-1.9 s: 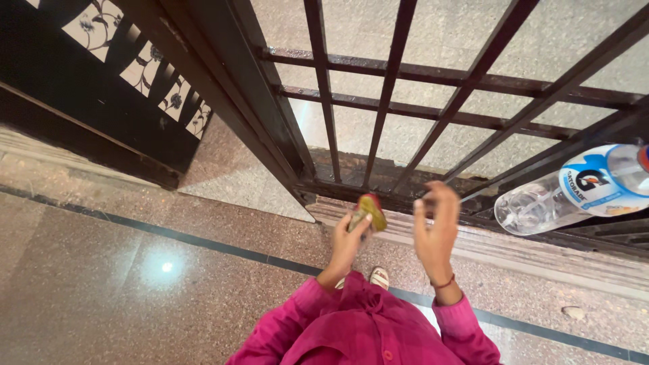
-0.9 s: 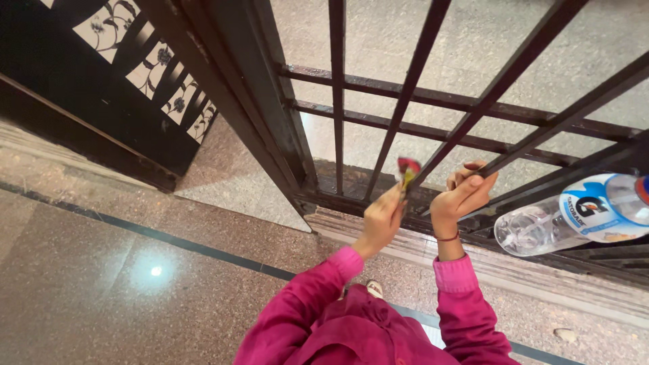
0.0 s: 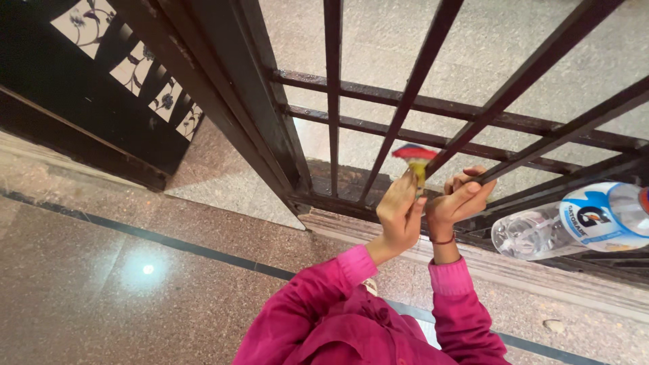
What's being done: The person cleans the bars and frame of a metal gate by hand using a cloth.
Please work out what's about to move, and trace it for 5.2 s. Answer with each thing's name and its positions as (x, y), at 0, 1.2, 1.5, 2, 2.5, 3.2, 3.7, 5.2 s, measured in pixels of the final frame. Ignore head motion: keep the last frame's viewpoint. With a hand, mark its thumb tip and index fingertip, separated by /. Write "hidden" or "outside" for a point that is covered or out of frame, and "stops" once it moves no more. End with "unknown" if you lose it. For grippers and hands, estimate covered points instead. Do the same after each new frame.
red and yellow patterned cloth: (416, 162) (410, 163) (393, 188) (387, 225) (447, 165) (400, 203) (454, 156) (446, 166)
clear Gatorade spray bottle: (582, 220) (582, 220) (582, 220) (582, 220) (582, 220) (582, 220) (582, 220) (594, 276)
left hand: (421, 195)/(415, 173) (420, 197)/(413, 175) (400, 213)/(395, 194) (385, 232)/(388, 227) (440, 196)/(440, 169) (398, 217)/(399, 207) (443, 200)/(444, 172) (436, 196)/(438, 170)
right hand: (478, 184)/(469, 170) (469, 185)/(460, 172) (469, 186)/(457, 172) (450, 180)/(451, 164) (419, 293)/(419, 283) (458, 277)/(456, 273) (479, 247)/(572, 254) (537, 277)/outside

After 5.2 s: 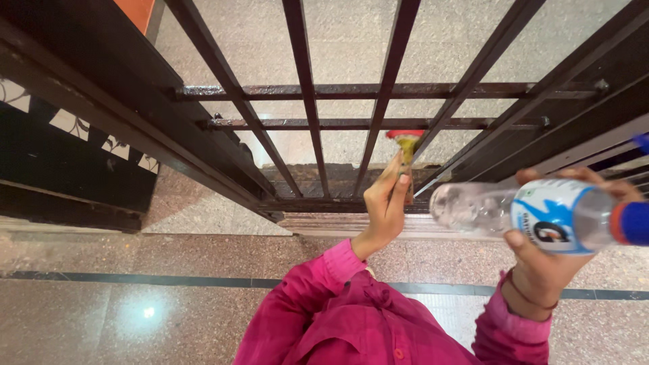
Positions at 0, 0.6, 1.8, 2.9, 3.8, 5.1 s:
red and yellow patterned cloth: (407, 145) (384, 180) (370, 195) (237, 123) (255, 111) (259, 123)
clear Gatorade spray bottle: (548, 216) (437, 264) (428, 265) (306, 232) (320, 244) (338, 250)
left hand: (404, 175)/(401, 150) (375, 187)/(386, 187) (358, 198)/(367, 194) (251, 148)/(235, 123) (264, 134)/(252, 110) (241, 134)/(245, 103)
right hand: (505, 229)/(605, 189) (424, 268)/(446, 239) (413, 278)/(437, 221) (315, 246)/(300, 176) (332, 263)/(318, 208) (346, 265)/(338, 220)

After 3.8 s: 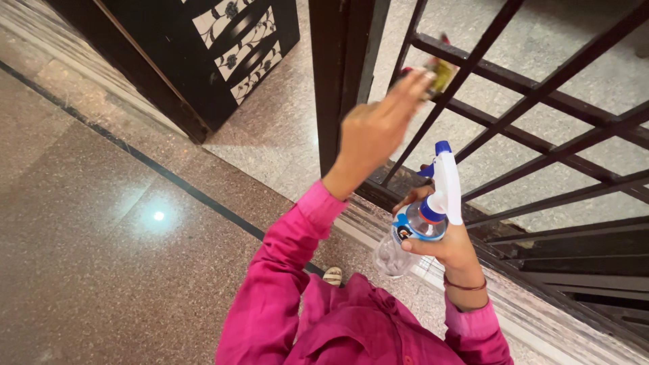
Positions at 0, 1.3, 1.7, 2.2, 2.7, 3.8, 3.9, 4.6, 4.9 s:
red and yellow patterned cloth: (431, 77) (418, 90) (424, 93) (411, 102) (406, 95) (393, 99) (407, 100) (452, 109) (446, 105)
clear Gatorade spray bottle: (418, 224) (421, 240) (417, 242) (416, 246) (418, 249) (420, 242) (420, 232) (429, 247) (433, 249)
left hand: (421, 102)/(430, 75) (390, 92)/(423, 66) (384, 91)/(426, 76) (403, 101)/(419, 75) (388, 93)/(406, 75) (384, 97)/(386, 74) (400, 112)/(396, 87) (434, 107)/(458, 89) (431, 106)/(448, 90)
right hand: (403, 248)/(413, 194) (407, 258)/(417, 216) (400, 261)/(413, 212) (400, 263)/(416, 218) (400, 265)/(417, 219) (401, 260)/(419, 213) (402, 251)/(419, 205) (414, 261)/(429, 221) (432, 253)/(448, 205)

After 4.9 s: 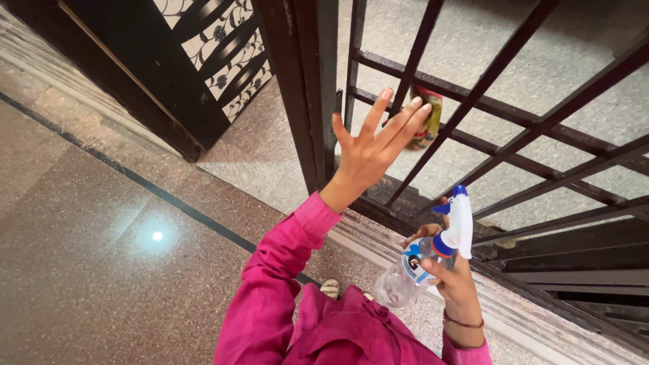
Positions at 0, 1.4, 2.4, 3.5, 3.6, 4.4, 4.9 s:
red and yellow patterned cloth: (426, 119) (430, 130) (449, 155) (464, 143) (465, 143) (480, 154) (479, 153)
clear Gatorade spray bottle: (424, 260) (420, 264) (426, 265) (438, 264) (439, 266) (444, 268) (443, 269)
left hand: (413, 120)/(427, 104) (411, 121)/(437, 109) (446, 160)/(455, 140) (449, 145)/(468, 128) (453, 144)/(469, 127) (480, 159)/(491, 135) (476, 149)/(495, 135)
right hand: (423, 263)/(437, 215) (410, 273)/(424, 228) (412, 272)/(428, 239) (425, 269)/(444, 235) (426, 269)/(446, 236) (450, 268)/(471, 217) (445, 270)/(467, 225)

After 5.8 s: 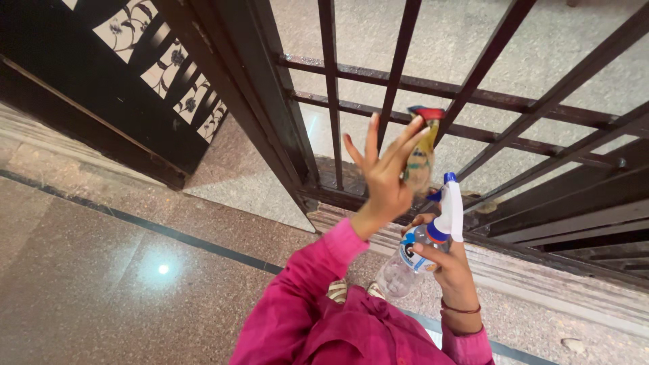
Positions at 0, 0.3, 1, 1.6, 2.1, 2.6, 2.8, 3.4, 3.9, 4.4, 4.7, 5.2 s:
red and yellow patterned cloth: (423, 145) (479, 142) (471, 135) (469, 131) (477, 151) (482, 139) (466, 153) (514, 161) (513, 160) (527, 165) (510, 164) (521, 163)
clear Gatorade spray bottle: (420, 247) (430, 252) (455, 258) (447, 251) (443, 251) (445, 255) (449, 255) (475, 278) (490, 243) (488, 256) (488, 256) (487, 263)
left hand: (424, 164)/(426, 128) (483, 158)/(474, 118) (451, 127)/(477, 105) (453, 138)/(474, 116) (472, 142)/(496, 119) (474, 147)/(487, 123) (454, 166)/(471, 139) (514, 148)/(522, 120) (513, 162)/(524, 134) (518, 157)/(540, 130) (503, 163)/(525, 138) (520, 151)/(542, 123)
right hand: (417, 251)/(433, 208) (423, 252)/(433, 218) (452, 259)/(480, 216) (441, 251)/(460, 215) (438, 253)/(451, 224) (440, 252)/(450, 224) (444, 253)/(460, 222) (462, 279)/(484, 250) (482, 249)/(503, 210) (482, 259)/(518, 209) (482, 258)/(503, 227) (480, 264)/(504, 235)

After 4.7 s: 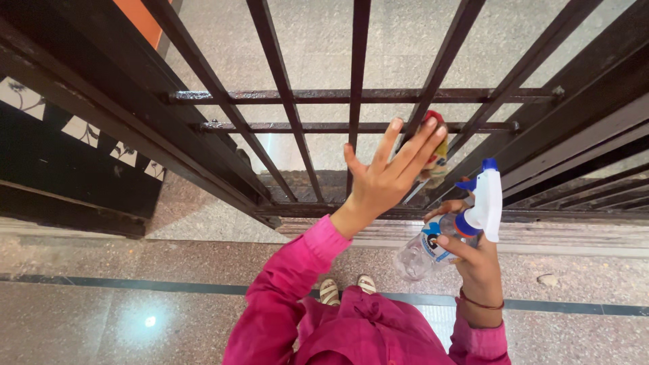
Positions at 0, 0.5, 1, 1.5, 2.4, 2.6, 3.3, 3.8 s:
red and yellow patterned cloth: (435, 149) (443, 146) (418, 174) (428, 148) (456, 133) (457, 133) (453, 129) (465, 134)
clear Gatorade spray bottle: (444, 237) (444, 245) (441, 251) (446, 258) (438, 257) (437, 255) (433, 255) (429, 253)
left hand: (430, 149)/(440, 124) (441, 135)/(450, 106) (405, 175)/(417, 151) (433, 155)/(436, 135) (430, 123)/(448, 103) (436, 123)/(452, 96) (432, 129)/(438, 106) (448, 127)/(456, 107)
right hand: (439, 241)/(451, 206) (439, 248)/(453, 214) (435, 256)/(451, 223) (441, 260)/(451, 230) (431, 259)/(439, 228) (430, 257)/(436, 227) (426, 256)/(435, 228) (419, 254)/(429, 225)

